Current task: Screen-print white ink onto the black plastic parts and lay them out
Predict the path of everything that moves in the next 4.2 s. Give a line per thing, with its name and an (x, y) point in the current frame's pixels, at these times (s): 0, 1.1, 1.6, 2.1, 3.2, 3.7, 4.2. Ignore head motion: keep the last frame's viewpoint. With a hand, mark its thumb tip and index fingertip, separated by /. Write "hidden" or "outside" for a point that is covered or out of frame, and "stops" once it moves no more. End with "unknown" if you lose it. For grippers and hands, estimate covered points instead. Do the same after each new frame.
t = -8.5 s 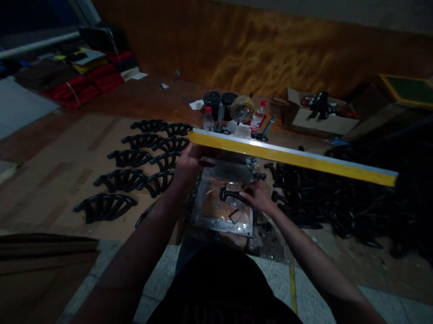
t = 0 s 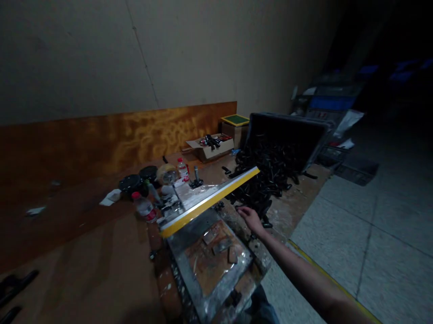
aluminium screen-printing frame: (200, 200) (200, 200) (206, 198) (221, 234) (219, 239) (208, 197) (199, 204)
small ink squeegee: (183, 191) (183, 191) (183, 191) (183, 191) (198, 230) (184, 192) (184, 192)
black plastic handle: hidden (250, 189) (218, 239) hidden hidden (213, 239) (166, 284)
right hand: (239, 210)/(236, 210) (252, 195)/(246, 191) (220, 240)/(209, 242) unknown

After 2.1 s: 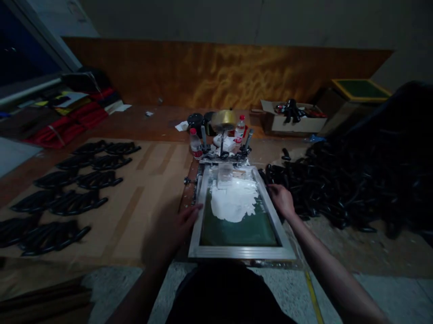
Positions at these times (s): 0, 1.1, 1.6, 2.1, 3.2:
aluminium screen-printing frame: (235, 209) (232, 210) (244, 169) (234, 170) (235, 210)
small ink squeegee: (226, 174) (219, 191) (227, 151) stops
black plastic handle: hidden hidden (228, 207) (177, 207) (162, 222)
left hand: (198, 207)/(200, 204) (203, 215)/(199, 206) (192, 169)/(198, 166) (186, 214)/(187, 212) (197, 208)/(200, 203)

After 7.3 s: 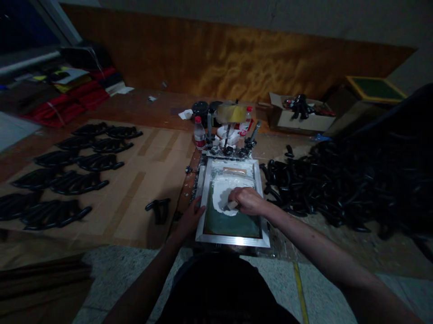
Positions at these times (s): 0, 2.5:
small ink squeegee: (228, 199) (232, 160)
left hand: (204, 206)/(201, 197) (198, 189)/(203, 188)

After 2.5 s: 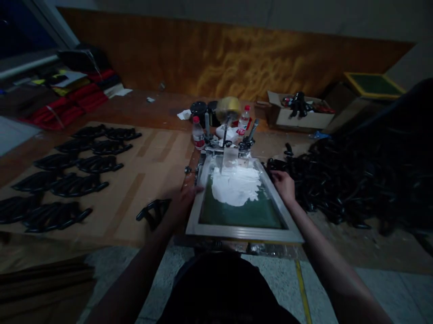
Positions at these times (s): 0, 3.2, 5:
aluminium screen-printing frame: (238, 197) (240, 195) (256, 153)
left hand: (197, 188)/(202, 187) (192, 184)/(201, 185) (201, 173)/(208, 171)

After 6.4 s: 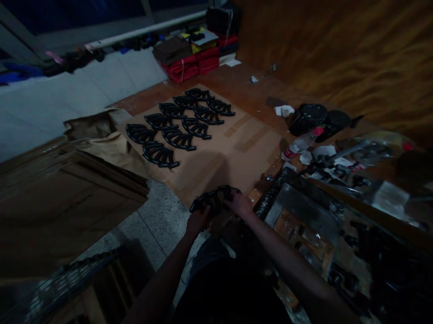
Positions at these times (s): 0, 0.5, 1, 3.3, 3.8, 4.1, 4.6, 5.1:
aluminium screen-printing frame: (375, 216) (375, 216) (375, 216) (375, 216) (375, 216) (363, 234) (316, 255) (316, 255)
small ink squeegee: (391, 198) (391, 198) (391, 198) (391, 198) (391, 198) (391, 198) (346, 230) (334, 268)
bunch of black plastic handles: (212, 199) (215, 184) (215, 178) (257, 124) stops
black plastic handle: hidden hidden hidden (338, 273) (321, 257) (306, 245) hidden hidden
left hand: (209, 206)/(207, 217) (209, 188)/(202, 192) (224, 199)/(222, 188) (239, 195)/(237, 189) (306, 193)/(295, 187) (375, 210)/(350, 208) (278, 236)/(273, 216) (275, 233)/(271, 218)
right hand: (225, 201)/(230, 195) (229, 199)/(229, 190) (230, 200)/(226, 193) (347, 279)/(336, 265) (333, 264)/(321, 248) (311, 258)/(307, 245) (347, 235)/(362, 217) (322, 269)/(311, 263)

